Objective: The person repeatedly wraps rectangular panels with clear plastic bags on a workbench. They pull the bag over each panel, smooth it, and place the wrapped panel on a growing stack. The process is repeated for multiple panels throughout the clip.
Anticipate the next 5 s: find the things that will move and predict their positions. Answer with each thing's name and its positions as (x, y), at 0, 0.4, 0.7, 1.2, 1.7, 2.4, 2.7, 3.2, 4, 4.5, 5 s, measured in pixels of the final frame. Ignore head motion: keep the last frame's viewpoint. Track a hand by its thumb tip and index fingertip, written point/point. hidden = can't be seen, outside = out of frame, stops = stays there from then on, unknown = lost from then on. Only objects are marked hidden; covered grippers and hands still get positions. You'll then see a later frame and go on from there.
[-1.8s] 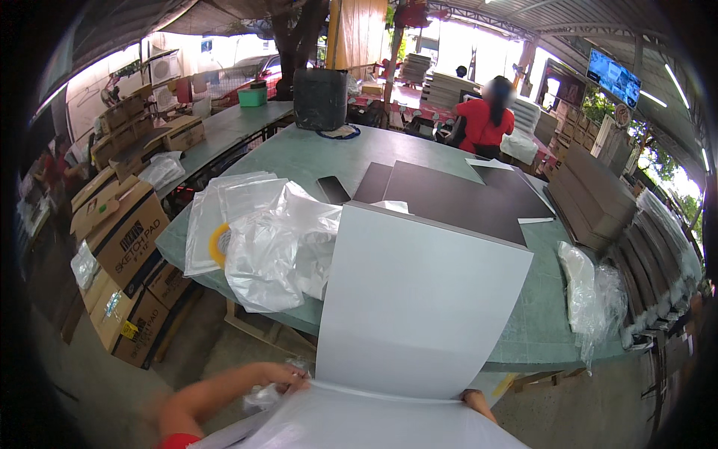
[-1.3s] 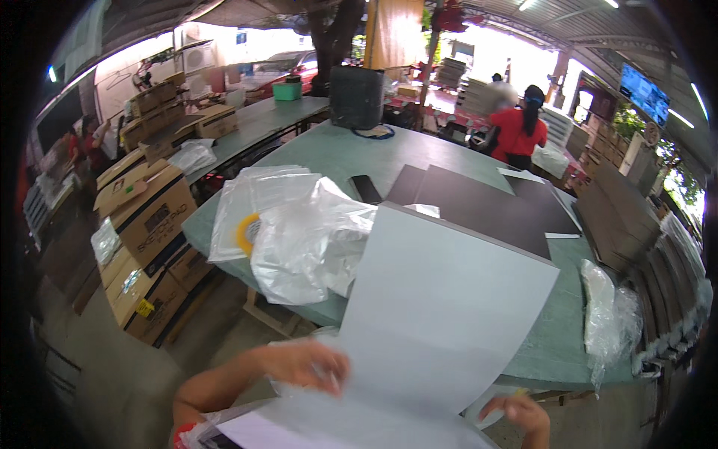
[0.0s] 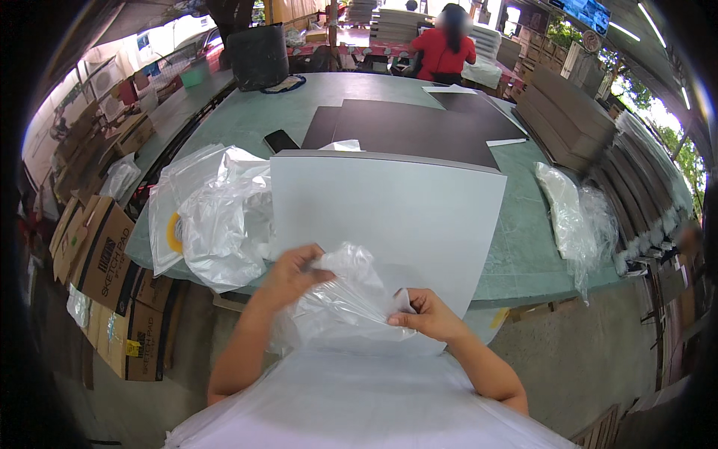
clear plastic bag: (348, 301) (353, 323) (358, 322) (338, 322) (359, 307) (369, 315) (339, 315) (372, 305) (373, 307) (355, 324) (400, 329)
bunch of clear plastic bags: (294, 326) (297, 335) (300, 334) (262, 326) (283, 341) (274, 330) (272, 327) (279, 325) (275, 336) (256, 312) (277, 310)
left hand: (335, 282)/(333, 271) (351, 306)/(362, 285) (341, 311)/(341, 301) (280, 322)/(276, 310) (325, 289)/(326, 289) (249, 293)/(250, 293) (387, 368)/(401, 355) (346, 331)/(347, 327) (250, 318)/(255, 312) (249, 286)/(248, 266) (376, 337)/(378, 336)
right hand: (391, 323)/(386, 312) (393, 338)/(391, 322) (397, 311)/(402, 313) (408, 306)/(406, 294) (514, 243)/(480, 247) (450, 282)/(448, 287) (398, 307)/(392, 308) (420, 285)/(415, 285) (499, 273)/(495, 278) (441, 308)/(439, 308) (431, 339)/(416, 319)

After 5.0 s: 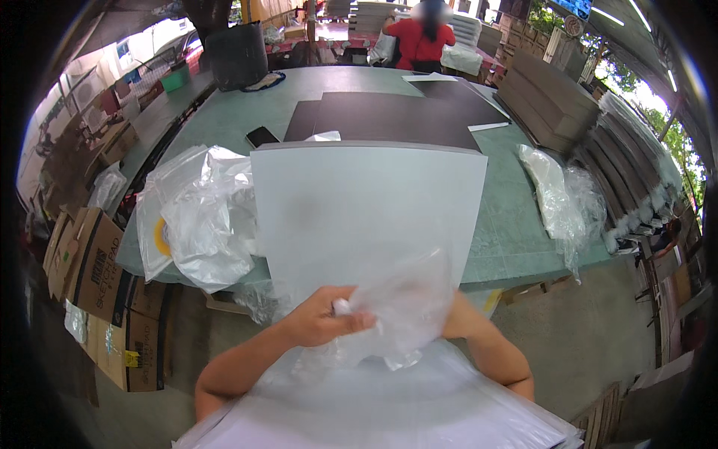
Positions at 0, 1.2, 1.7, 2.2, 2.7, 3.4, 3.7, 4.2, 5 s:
black and white panel: (366, 236) (366, 236) (366, 236) (361, 249) (332, 276) (360, 377) (372, 402) stops
clear plastic bag: (387, 314) (379, 283) (401, 290) (339, 244) (288, 277) (358, 371) (372, 400) stops
clear plastic bag: hidden hidden hidden hidden hidden hidden hidden (282, 329) (329, 308)
bunch of clear plastic bags: (264, 303) (239, 274) (226, 305) (227, 267) (223, 282) (232, 347) (242, 342) (262, 322) (239, 316)
left hand: (363, 323)/(366, 322) (279, 325)/(286, 310) (276, 326)/(273, 317) (242, 192)/(257, 150) (222, 207)/(228, 171) (301, 335)/(300, 329) (259, 319)/(258, 306) (325, 329)/(327, 322) (326, 258)/(320, 269)
right hand: (419, 322)/(402, 302) (469, 280)/(464, 265) (505, 204)/(505, 190) (505, 189)/(487, 155) (537, 214)/(529, 190) (445, 330)/(443, 326) (468, 329)/(458, 327) (404, 353)/(407, 346) (382, 312)/(382, 305)

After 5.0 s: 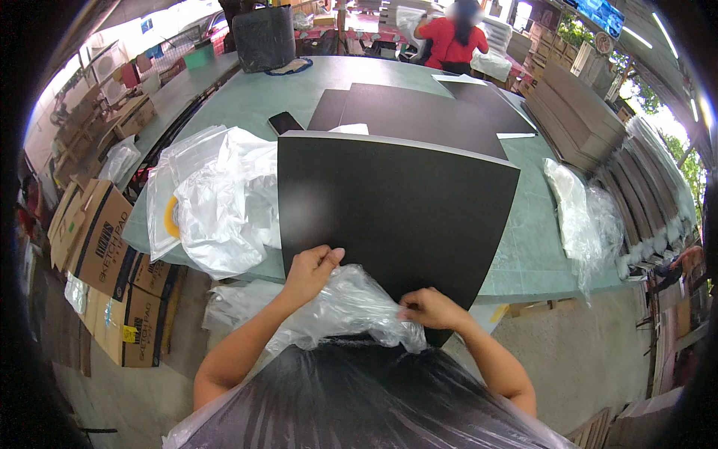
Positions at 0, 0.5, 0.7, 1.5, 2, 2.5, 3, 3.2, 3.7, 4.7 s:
clear plastic bag: (342, 309) (374, 297) (378, 285) (371, 323) (386, 335) (397, 334) (383, 330) (372, 278) (349, 281) (363, 317)
bunch of clear plastic bags: (247, 309) (272, 324) (285, 321) (289, 320) (290, 317) (223, 335) (254, 280) (217, 279) (252, 268) (269, 301)
left hand: (346, 257)/(338, 267) (342, 371)/(340, 357) (352, 334)/(354, 315) (320, 287)/(311, 286) (380, 312)/(381, 291) (174, 307)/(173, 302) (341, 304)/(335, 296) (218, 237)/(209, 222) (394, 330)/(389, 312) (291, 277)/(292, 262)
right hand: (396, 318)/(397, 310) (438, 257)/(426, 261) (424, 277)/(417, 276) (419, 320)/(413, 316) (407, 293)/(402, 300) (497, 288)/(492, 280) (460, 278)/(449, 308) (474, 295)/(469, 307) (430, 316)/(427, 298) (484, 392)/(478, 384)

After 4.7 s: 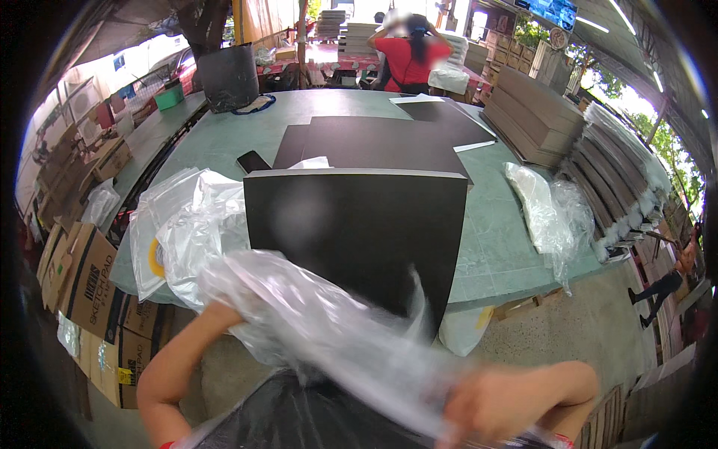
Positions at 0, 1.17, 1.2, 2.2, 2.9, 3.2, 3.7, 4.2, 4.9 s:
black and white panel: (355, 260) (355, 260) (355, 260) (351, 273) (363, 302) (364, 373) (363, 427) (360, 420) (360, 420)
clear plastic bag: (337, 331) (399, 317) (396, 324) (340, 210) (366, 275) (364, 370) (361, 421) stops
bunch of clear plastic bags: (252, 326) (238, 322) (238, 320) (229, 300) (220, 289) (249, 325) (248, 379) (258, 367) (270, 333)
left hand: (270, 302)/(270, 288) (307, 377)/(317, 366) (296, 360)/(305, 350) (240, 207)/(256, 170) (206, 287)/(210, 280) (271, 357)/(274, 353) (284, 379)/(285, 376) (274, 357)/(267, 347) (331, 308)/(341, 301)
right hand: (459, 388)/(453, 382) (468, 278)/(461, 258) (466, 280)/(460, 263) (491, 209)/(477, 173) (500, 278)/(482, 246) (447, 352)/(441, 348) (453, 340)/(447, 342) (456, 338)/(448, 337) (357, 345)/(354, 340)

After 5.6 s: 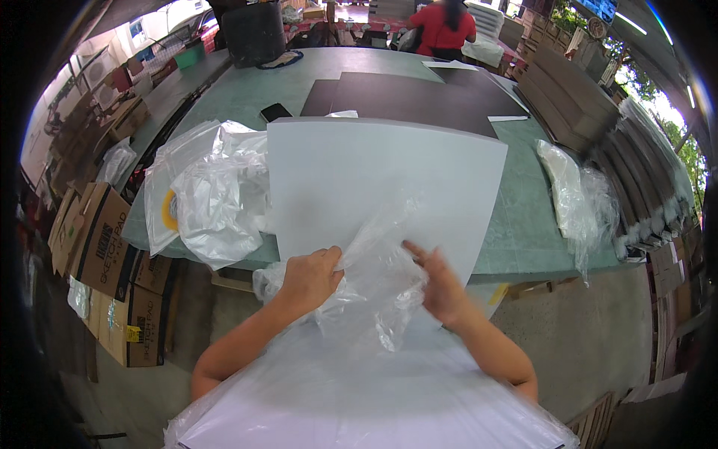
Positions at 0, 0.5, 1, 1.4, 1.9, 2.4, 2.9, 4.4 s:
clear plastic bag: (370, 286) (357, 293) (348, 296) (349, 273) (399, 275) (374, 270) (339, 273) (405, 294)
bunch of clear plastic bags: (275, 286) (276, 314) (262, 290) (274, 298) (232, 319) (279, 261) (252, 258) (290, 280)
left hand: (346, 282)/(338, 270) (316, 265)/(304, 261) (277, 241)/(270, 230) (368, 296)/(361, 274) (184, 308)/(188, 305) (368, 301)/(362, 294) (387, 349)/(387, 312) (309, 357)/(313, 346)
right hand: (422, 259)/(406, 248) (397, 283)/(394, 269) (405, 294)/(404, 294) (396, 276)/(394, 281) (527, 257)/(519, 253) (393, 277)/(395, 290) (432, 325)/(431, 300) (496, 242)/(489, 232)

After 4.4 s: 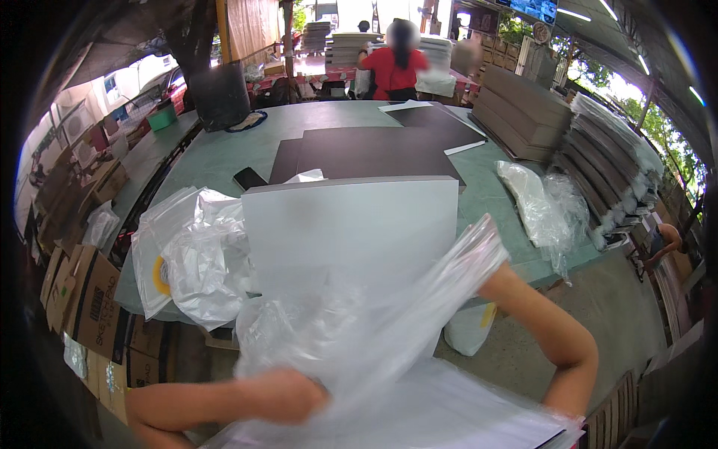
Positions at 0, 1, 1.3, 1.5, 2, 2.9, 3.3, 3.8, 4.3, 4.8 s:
black and white panel: (353, 264) (351, 288) (359, 303) (365, 328) (372, 404) (373, 418) stops
clear plastic bag: (387, 331) (352, 257) (358, 295) (364, 326) (371, 400) (372, 414) stops
bunch of clear plastic bags: (280, 331) (234, 323) (239, 354) (251, 382) (241, 370) (293, 348) (334, 343) (329, 337) (326, 337) (315, 321)
left hand: (307, 397)/(309, 387) (220, 244)/(227, 204) (224, 307)/(232, 290) (279, 376)/(283, 364) (278, 415)/(291, 404) (338, 298)/(338, 287) (322, 324)/(319, 312) (305, 300)/(318, 310) (290, 310)/(302, 316) (347, 344)/(339, 341)
right hand: (465, 270)/(458, 262) (491, 225)/(481, 193) (475, 288)/(464, 272) (438, 344)/(435, 338) (495, 387)/(462, 398) (354, 371)/(346, 345) (364, 337)/(366, 334) (382, 345)/(363, 330) (380, 318)/(378, 324) (369, 315)/(367, 327)

